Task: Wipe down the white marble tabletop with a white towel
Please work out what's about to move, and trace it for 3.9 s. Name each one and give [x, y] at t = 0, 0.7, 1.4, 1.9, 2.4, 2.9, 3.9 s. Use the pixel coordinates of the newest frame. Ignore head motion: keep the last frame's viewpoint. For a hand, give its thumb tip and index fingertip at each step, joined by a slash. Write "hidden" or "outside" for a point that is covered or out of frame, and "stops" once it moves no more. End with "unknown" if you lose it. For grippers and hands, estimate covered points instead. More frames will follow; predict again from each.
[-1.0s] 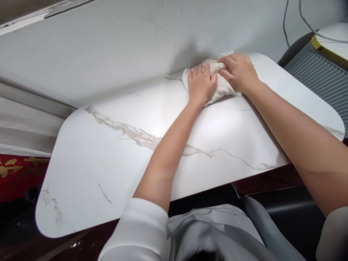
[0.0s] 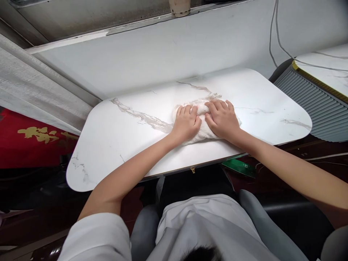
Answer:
white towel: [203, 120] [192, 118] [186, 92] [187, 89] [214, 116] [230, 136] [168, 97]
left hand: [195, 117]/[197, 110] [188, 112]/[188, 109] [182, 83]/[184, 81] [183, 82]/[185, 78] [212, 110]/[208, 102] [233, 133]/[226, 120] [164, 92]/[166, 88]
right hand: [207, 113]/[203, 106] [194, 112]/[190, 106] [188, 82]/[186, 80] [190, 82]/[187, 79] [217, 110]/[214, 102] [236, 132]/[230, 121] [170, 88]/[169, 86]

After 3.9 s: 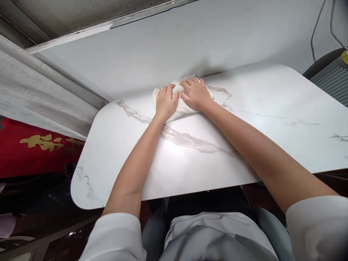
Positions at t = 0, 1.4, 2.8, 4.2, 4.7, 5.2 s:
white towel: [179, 99] [184, 170] [142, 103] [118, 184] [117, 130] [120, 111]
left hand: [176, 94]/[178, 89] [178, 168]/[177, 151] [137, 97]/[139, 93] [109, 181]/[115, 164] [112, 126]/[115, 118] [116, 103]/[117, 100]
right hand: [183, 90]/[180, 87] [184, 172]/[181, 150] [140, 93]/[142, 92] [117, 188]/[110, 170] [118, 126]/[117, 121] [123, 102]/[125, 98]

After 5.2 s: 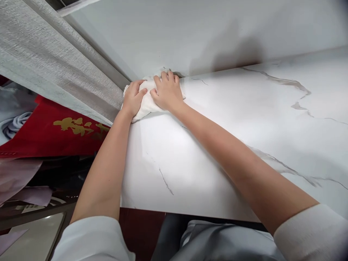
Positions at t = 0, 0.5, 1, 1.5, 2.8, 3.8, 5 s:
white towel: [149, 97] [146, 96] [129, 130] [142, 178] [195, 90] [292, 179] [282, 76]
left hand: [145, 87]/[146, 84] [142, 86]/[142, 84] [122, 124]/[123, 115] [132, 170]/[134, 155] [190, 82]/[191, 74] [300, 177]/[288, 150] [282, 63]/[277, 54]
right hand: [155, 87]/[157, 82] [150, 88]/[152, 80] [129, 130]/[131, 114] [143, 183]/[141, 157] [206, 77]/[201, 71] [314, 177]/[294, 152] [299, 49]/[289, 53]

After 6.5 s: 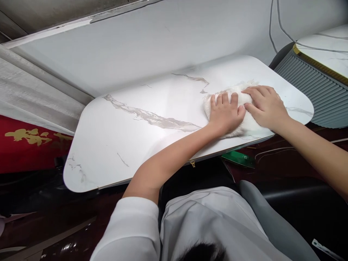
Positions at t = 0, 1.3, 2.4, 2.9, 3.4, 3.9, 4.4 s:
white towel: [240, 111] [238, 64] [278, 102] [263, 129] [238, 102] [220, 75] [213, 72]
left hand: [239, 106]/[235, 95] [235, 57]/[232, 50] [280, 99]/[276, 89] [263, 129]/[255, 113] [235, 97]/[233, 88] [218, 70]/[222, 66] [211, 64]/[211, 60]
right hand: [246, 104]/[240, 95] [239, 56]/[238, 49] [288, 100]/[282, 86] [268, 130]/[269, 111] [242, 96]/[241, 86] [225, 70]/[224, 64] [213, 59]/[216, 57]

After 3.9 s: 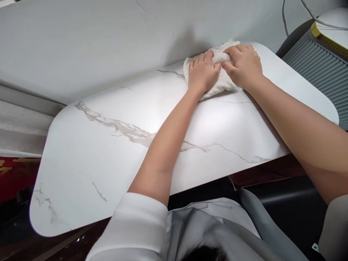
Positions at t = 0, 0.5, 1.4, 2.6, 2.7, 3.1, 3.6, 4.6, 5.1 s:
white towel: [217, 70] [209, 66] [209, 114] [176, 120] [173, 113] [166, 89] [164, 82] [159, 177] [132, 145]
left hand: [216, 64]/[220, 59] [206, 55]/[206, 51] [202, 109]/[204, 96] [166, 114]/[172, 100] [163, 105]/[169, 92] [157, 81]/[161, 71] [154, 75]/[158, 66] [147, 175]/[152, 151] [120, 140]/[126, 124]
right hand: [223, 64]/[222, 55] [208, 50]/[213, 46] [214, 111]/[213, 92] [176, 110]/[180, 103] [173, 100]/[175, 93] [164, 68]/[169, 71] [158, 67]/[166, 66] [159, 173]/[157, 148] [130, 137]/[132, 122]

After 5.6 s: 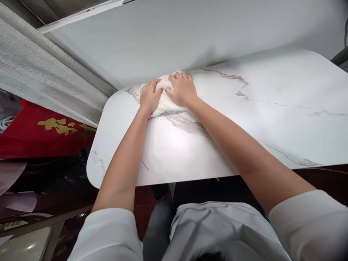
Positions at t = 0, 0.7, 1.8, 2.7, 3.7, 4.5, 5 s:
white towel: [165, 96] [163, 89] [154, 165] [140, 101] [125, 105] [124, 160] [144, 166]
left hand: [160, 90]/[164, 83] [157, 81]/[161, 74] [144, 160]/[147, 144] [132, 97]/[127, 85] [117, 97]/[118, 94] [112, 154]/[113, 141] [134, 158]/[134, 144]
right hand: [168, 87]/[169, 81] [165, 77]/[168, 74] [155, 160]/[158, 146] [143, 94]/[142, 89] [126, 101]/[128, 93] [123, 162]/[125, 142] [144, 165]/[146, 145]

